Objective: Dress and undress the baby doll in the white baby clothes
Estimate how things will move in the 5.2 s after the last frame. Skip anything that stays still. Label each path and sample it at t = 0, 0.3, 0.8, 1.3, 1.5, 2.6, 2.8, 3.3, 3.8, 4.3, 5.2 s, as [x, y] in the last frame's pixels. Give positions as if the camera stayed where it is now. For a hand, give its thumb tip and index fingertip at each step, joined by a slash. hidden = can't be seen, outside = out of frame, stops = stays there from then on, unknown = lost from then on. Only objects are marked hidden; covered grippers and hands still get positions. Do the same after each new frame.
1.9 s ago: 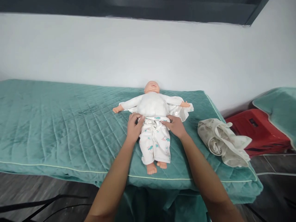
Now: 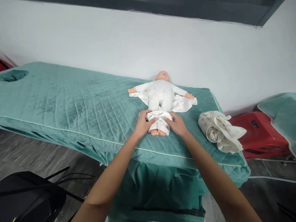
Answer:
white baby pants with teal print: [159, 121] [158, 123] [159, 126] [156, 139] [155, 145] [168, 121] [165, 113] [156, 95] [154, 84] [161, 108] [134, 128]
left hand: [155, 119]/[152, 113] [154, 119]/[151, 114] [156, 138]/[154, 120] [145, 142]/[150, 134] [140, 150]/[148, 147] [153, 78]/[142, 84] [151, 56]/[143, 67] [148, 89]/[136, 95] unknown
right hand: [164, 117]/[166, 119] [163, 123]/[166, 122] [160, 135]/[164, 126] [162, 145]/[161, 139] [169, 155]/[166, 146] unknown

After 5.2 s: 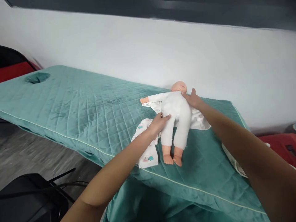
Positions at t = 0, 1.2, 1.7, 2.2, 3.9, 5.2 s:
baby doll with white cloth body: [177, 111] [124, 92] stops
white baby pants with teal print: [147, 148] [147, 148] [147, 148] [186, 127] hidden outside
white baby shirt: [198, 120] [198, 120] [178, 113] [210, 130] hidden outside
left hand: [173, 115]/[171, 114] [113, 92]/[116, 96] [131, 120]/[130, 117] [183, 132]/[187, 124] unknown

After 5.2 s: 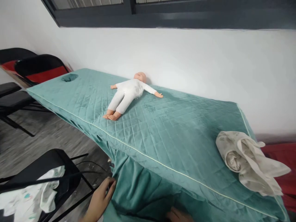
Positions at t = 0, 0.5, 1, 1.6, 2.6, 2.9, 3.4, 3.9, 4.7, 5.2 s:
cream patterned baby shirt: [240, 157] [240, 157] [240, 157] [209, 133] [183, 125] [184, 126] [178, 125] [174, 135] stops
cream patterned baby pants: [261, 175] [261, 175] [261, 175] [217, 147] [198, 136] [201, 135] [206, 132] outside [244, 161] [238, 150]
left hand: [116, 182]/[116, 184] [101, 198]/[87, 218] [128, 178]/[128, 179] [182, 126]/[181, 123] [168, 118]/[171, 120] [166, 117]/[172, 118] [157, 113]/[165, 112] [155, 113]/[165, 112] [157, 113]/[166, 113] [158, 114]/[166, 113]

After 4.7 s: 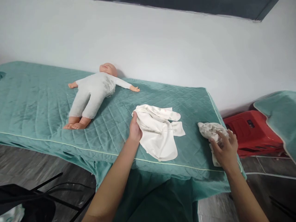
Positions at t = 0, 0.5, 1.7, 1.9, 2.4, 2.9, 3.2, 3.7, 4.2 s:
cream patterned baby shirt: [157, 131] [157, 131] [165, 118] [166, 111] [164, 116] [157, 118] [158, 113] [158, 105] [158, 105]
cream patterned baby pants: [215, 137] [209, 129] [218, 131] stops
left hand: [135, 111]/[145, 109] [136, 111]/[144, 109] [157, 86]/[161, 84] [146, 93]/[150, 90] [134, 93]/[137, 90] [151, 108]/[151, 105] [152, 104]/[149, 94] [153, 97]/[149, 88] [152, 96]/[148, 90]
right hand: [207, 140]/[213, 131] [214, 136]/[210, 130] [180, 82]/[173, 80] [198, 88]/[189, 90] [202, 104]/[193, 102] [161, 112]/[164, 107] [162, 109]/[169, 98] [164, 100]/[167, 92] [161, 100]/[165, 95]

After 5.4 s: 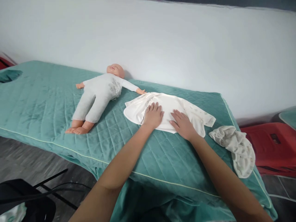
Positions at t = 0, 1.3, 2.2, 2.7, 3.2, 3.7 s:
cream patterned baby shirt: [167, 112] [170, 116] [171, 116] [166, 113] stops
left hand: [163, 112]/[161, 107] [163, 119]/[161, 124] [162, 118]/[160, 123] [139, 108]/[140, 107] [127, 102]/[128, 103] [124, 89]/[125, 87]
right hand: [170, 122]/[171, 114] [192, 110]/[192, 106] [203, 108]/[205, 104] [164, 121]/[168, 112] [153, 109]/[157, 102] [146, 108]/[152, 100]

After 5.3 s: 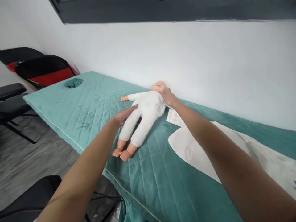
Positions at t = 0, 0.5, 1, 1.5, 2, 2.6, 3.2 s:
baby doll with white cloth body: [148, 105] [163, 90] [248, 148] [239, 148] [230, 143] [251, 157] [248, 152]
cream patterned baby shirt: [206, 150] [206, 150] [206, 150] [206, 150] [190, 146] [200, 147] [201, 148]
left hand: [140, 104]/[144, 111] [159, 92]/[157, 93] [263, 156]/[243, 142] [230, 143]/[219, 148] [199, 130]/[195, 127] [190, 123]/[191, 123] [199, 125]/[196, 125]
right hand: [160, 90]/[166, 89] [177, 67]/[182, 65] [264, 117]/[275, 111] [249, 120]/[259, 111] [194, 124]/[194, 119] [207, 129]/[209, 125] [203, 126]/[206, 121]

